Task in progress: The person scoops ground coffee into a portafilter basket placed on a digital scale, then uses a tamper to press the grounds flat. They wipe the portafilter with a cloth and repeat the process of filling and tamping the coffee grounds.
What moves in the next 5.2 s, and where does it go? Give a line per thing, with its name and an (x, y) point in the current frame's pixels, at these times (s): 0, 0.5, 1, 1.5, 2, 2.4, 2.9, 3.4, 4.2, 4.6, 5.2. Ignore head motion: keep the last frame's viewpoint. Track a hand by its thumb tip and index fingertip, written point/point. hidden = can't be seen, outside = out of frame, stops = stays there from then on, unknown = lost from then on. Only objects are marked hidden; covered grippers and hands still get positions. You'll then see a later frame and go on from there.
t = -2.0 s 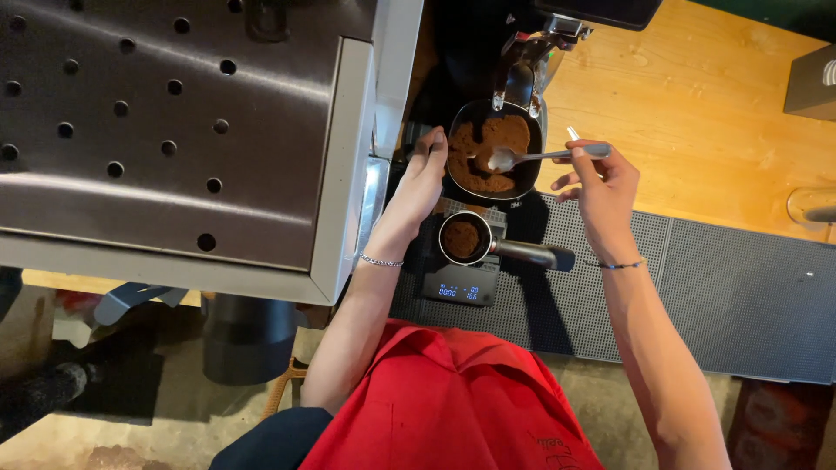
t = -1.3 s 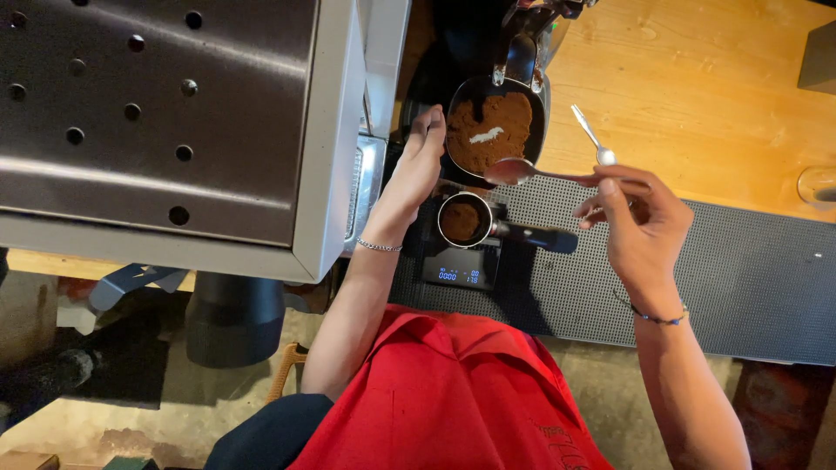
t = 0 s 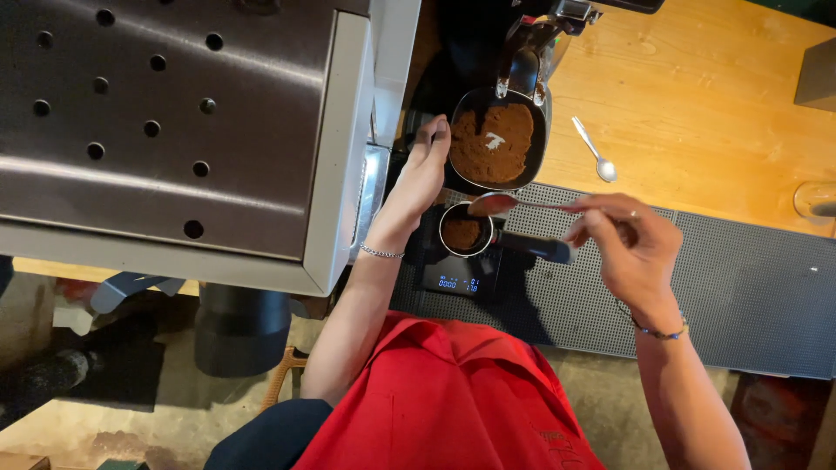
long metal spoon: (542, 205) (568, 158) (536, 141) (537, 140) (571, 166) (556, 178) (527, 144) stops
portafilter with black handle: (499, 239) (499, 239) (499, 239) (499, 239) (499, 239) (499, 239) (499, 239) (499, 233) (328, 358) (298, 346) (313, 348)
metal dosing ring: (465, 230) (465, 230) (465, 230) (465, 230) (465, 230) (465, 230) (465, 230) (470, 222) (317, 327) (297, 316) (261, 335)
left hand: (444, 120)/(439, 113) (442, 124)/(440, 117) (442, 125)/(440, 120) (445, 123)/(442, 117) (440, 126)/(443, 119) (440, 127)/(442, 119) (442, 141)/(438, 126) (412, 385)/(435, 387) (315, 389)/(321, 368) (275, 386)/(286, 364) (331, 374)/(329, 375)
right hand: (587, 209)/(580, 201) (604, 159)/(596, 154) (568, 136)/(560, 131) (569, 135)/(562, 130) (605, 164)/(597, 162) (605, 181)/(595, 180) (556, 202)/(584, 193) (516, 257)/(533, 255) (335, 367)/(342, 368) (303, 349)/(312, 353) (255, 349)/(287, 305)

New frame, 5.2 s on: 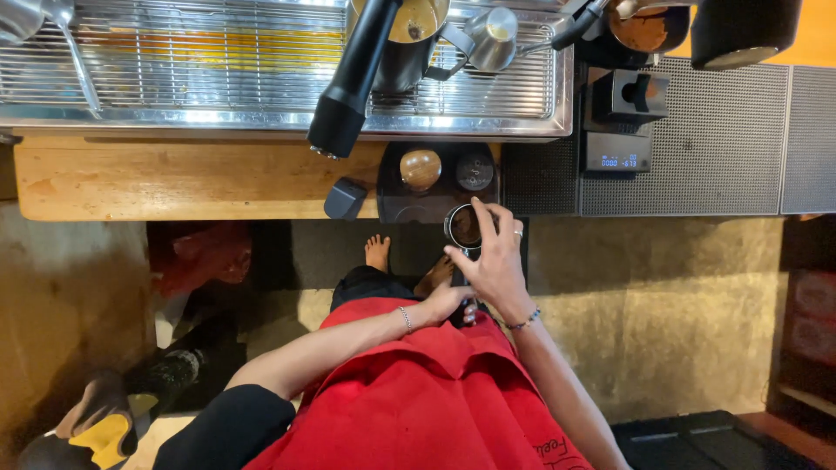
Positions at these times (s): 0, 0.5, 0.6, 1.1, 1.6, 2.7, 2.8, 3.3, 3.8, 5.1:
portafilter with black handle: (465, 268) (463, 255) (464, 254) (470, 256) (465, 257) (462, 256) (462, 256) (463, 258) (468, 260) (456, 251)
metal dosing ring: (469, 227) (513, 222) (523, 198) (523, 189) (524, 181) stops
round black coffee distributor: (474, 171) (474, 171) (474, 171) (481, 179) (469, 228) (465, 227) (482, 217) (469, 195) (457, 172) (457, 172)
tamper with wooden handle: (419, 168) (419, 168) (419, 168) (419, 168) (419, 168) (419, 168) (419, 168) (411, 172) (448, 220) (418, 170)
left hand: (484, 292)/(481, 294) (484, 290)/(485, 286) (484, 290)/(485, 286) (486, 289)/(486, 287) (482, 294)/(483, 292) (481, 294)/(480, 295) (480, 293)/(479, 294) (479, 294)/(480, 294) (484, 298)/(483, 301) (471, 287)/(467, 281)
right hand: (450, 253)/(482, 198) (480, 250)/(514, 195) (493, 223)/(531, 175) (464, 204)/(469, 157) (488, 248)/(453, 221) (457, 246)/(461, 203) (465, 235)/(475, 191) (410, 197)/(406, 153) (460, 241)/(467, 244) (444, 188)/(428, 160)

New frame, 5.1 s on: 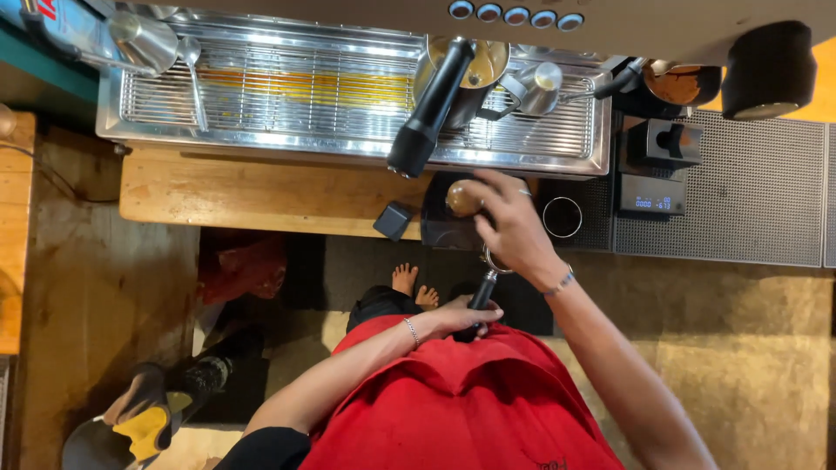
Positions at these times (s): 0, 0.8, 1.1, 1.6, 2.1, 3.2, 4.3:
portafilter with black handle: (490, 279) (430, 322) (340, 260) (169, 55) (206, 53) (200, 84) (200, 84)
large steel pitcher: (460, 78) (460, 78) (460, 78) (460, 78) (460, 78) (403, 85) (190, 55)
left hand: (503, 315)/(498, 310) (436, 317)/(411, 255) (344, 382)/(372, 374) (129, 394)/(159, 363) (75, 116)/(61, 84) (149, 243)/(161, 239) (213, 283)/(215, 268)
right hand: (485, 216)/(473, 190) (422, 366)/(423, 364) (323, 303)/(325, 291) (121, 25)/(169, 37) (165, 60)/(187, 55) (462, 94)/(459, 108) (410, 74)/(416, 98)

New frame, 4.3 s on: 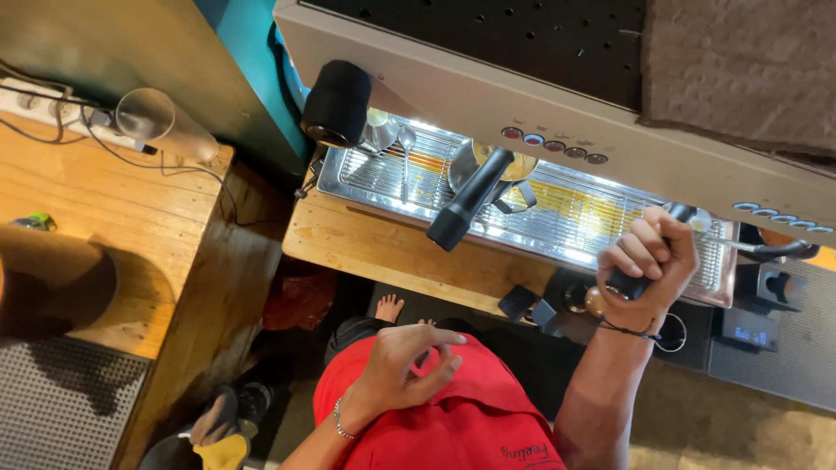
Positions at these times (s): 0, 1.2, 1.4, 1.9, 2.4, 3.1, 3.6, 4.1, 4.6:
portafilter with black handle: (650, 251) (318, 398) (231, 445) (217, 454) outside outside outside outside outside
brown and yellow cloth: (219, 435) (219, 435) outside outside outside outside outside outside outside
left hand: (457, 356)/(462, 343) (253, 458)/(208, 462) outside outside outside outside outside outside outside
right hand: (660, 223)/(663, 242) (328, 443)/(337, 433) outside (235, 463)/(238, 445) outside outside outside outside outside

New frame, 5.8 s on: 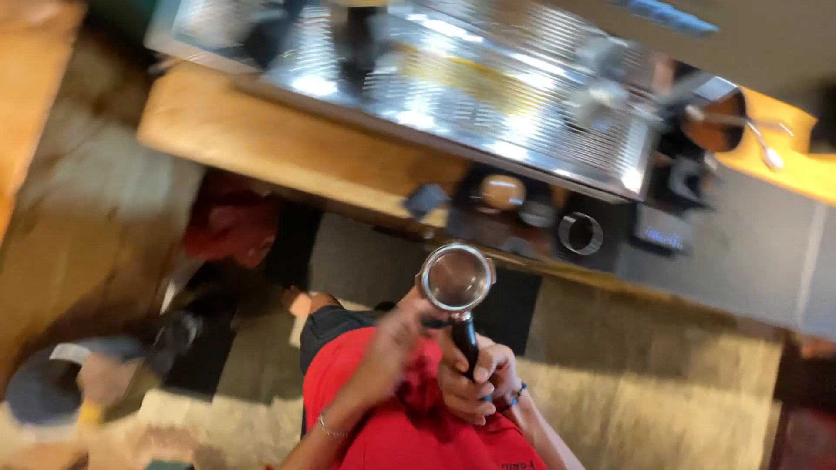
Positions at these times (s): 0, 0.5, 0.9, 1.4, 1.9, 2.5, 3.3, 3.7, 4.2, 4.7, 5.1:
long metal spoon: (738, 120) (738, 120) (738, 120) (738, 120) (738, 120) (738, 120) (804, 111) outside (813, 232) (814, 208) (797, 188)
black bowl of ground coffee: (716, 120) (716, 120) (716, 120) (716, 120) (716, 120) (716, 120) (779, 107) outside (762, 226) (752, 238) (751, 211)
portafilter with black handle: (464, 322) (651, 329) (731, 297) (768, 230) (779, 172) (797, 163) stops
metal dosing ring: (580, 234) (580, 234) (588, 226) (770, 202) (713, 165) (739, 158) stops
left hand: (415, 320)/(444, 315) (586, 306)/(571, 311) (581, 253)/(596, 210) (738, 235)/(769, 180) (690, 255)/(704, 240) (693, 252)/(710, 234) (747, 237)/(733, 251) (806, 208)/(757, 168) (737, 220)/(692, 190) (726, 230)/(682, 197) (720, 227)/(670, 190)
right hand: (480, 377)/(464, 361) (587, 347)/(593, 358) (683, 333)/(686, 345) (715, 266)/(717, 267) (719, 205)/(729, 207) (759, 131)/(745, 126) (797, 146)/(777, 131) outside/(826, 212) (809, 248)/(811, 218) (833, 221)/(823, 209) outside/(826, 194)

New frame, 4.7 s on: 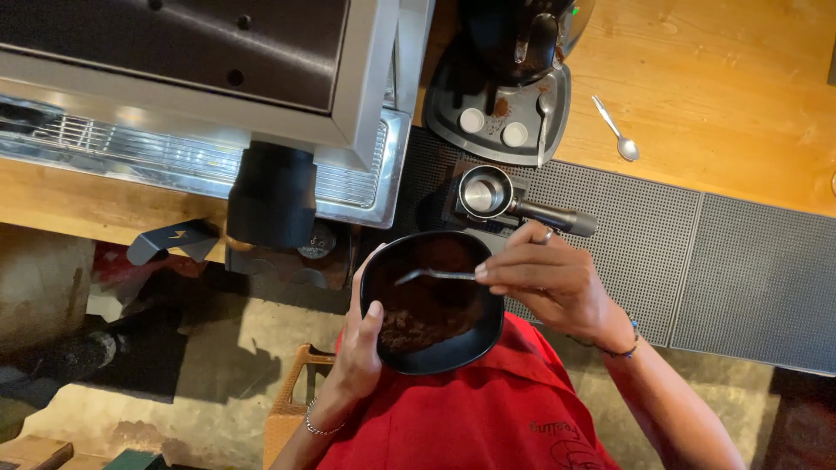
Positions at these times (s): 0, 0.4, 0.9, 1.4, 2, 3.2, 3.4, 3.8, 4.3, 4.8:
long metal spoon: (460, 275) (483, 241) (491, 249) (494, 219) (555, 203) (501, 230) (501, 239) (541, 212) (530, 197) (524, 222)
black bowl of ground coffee: (431, 302) (425, 271) (428, 245) (410, 234) (382, 251) (414, 231) (418, 230) (399, 237) (395, 248) (411, 242)
left hand: (375, 300)/(383, 248) (373, 295)/(354, 244) (390, 284)/(360, 228) (364, 270)/(346, 217) (336, 284)/(312, 272) (376, 268)/(349, 220) (380, 264)/(352, 215) (355, 268)/(335, 225) (355, 279)/(328, 262) (368, 270)/(349, 218)
right hand: (497, 286)/(485, 272) (544, 250)/(528, 245) (520, 238)/(501, 237) (539, 205)/(523, 205) (597, 197)/(584, 201) (538, 244)/(527, 238) (539, 235)/(525, 235) (595, 209)/(579, 209) (568, 218)/(559, 210) (570, 231)/(563, 227)

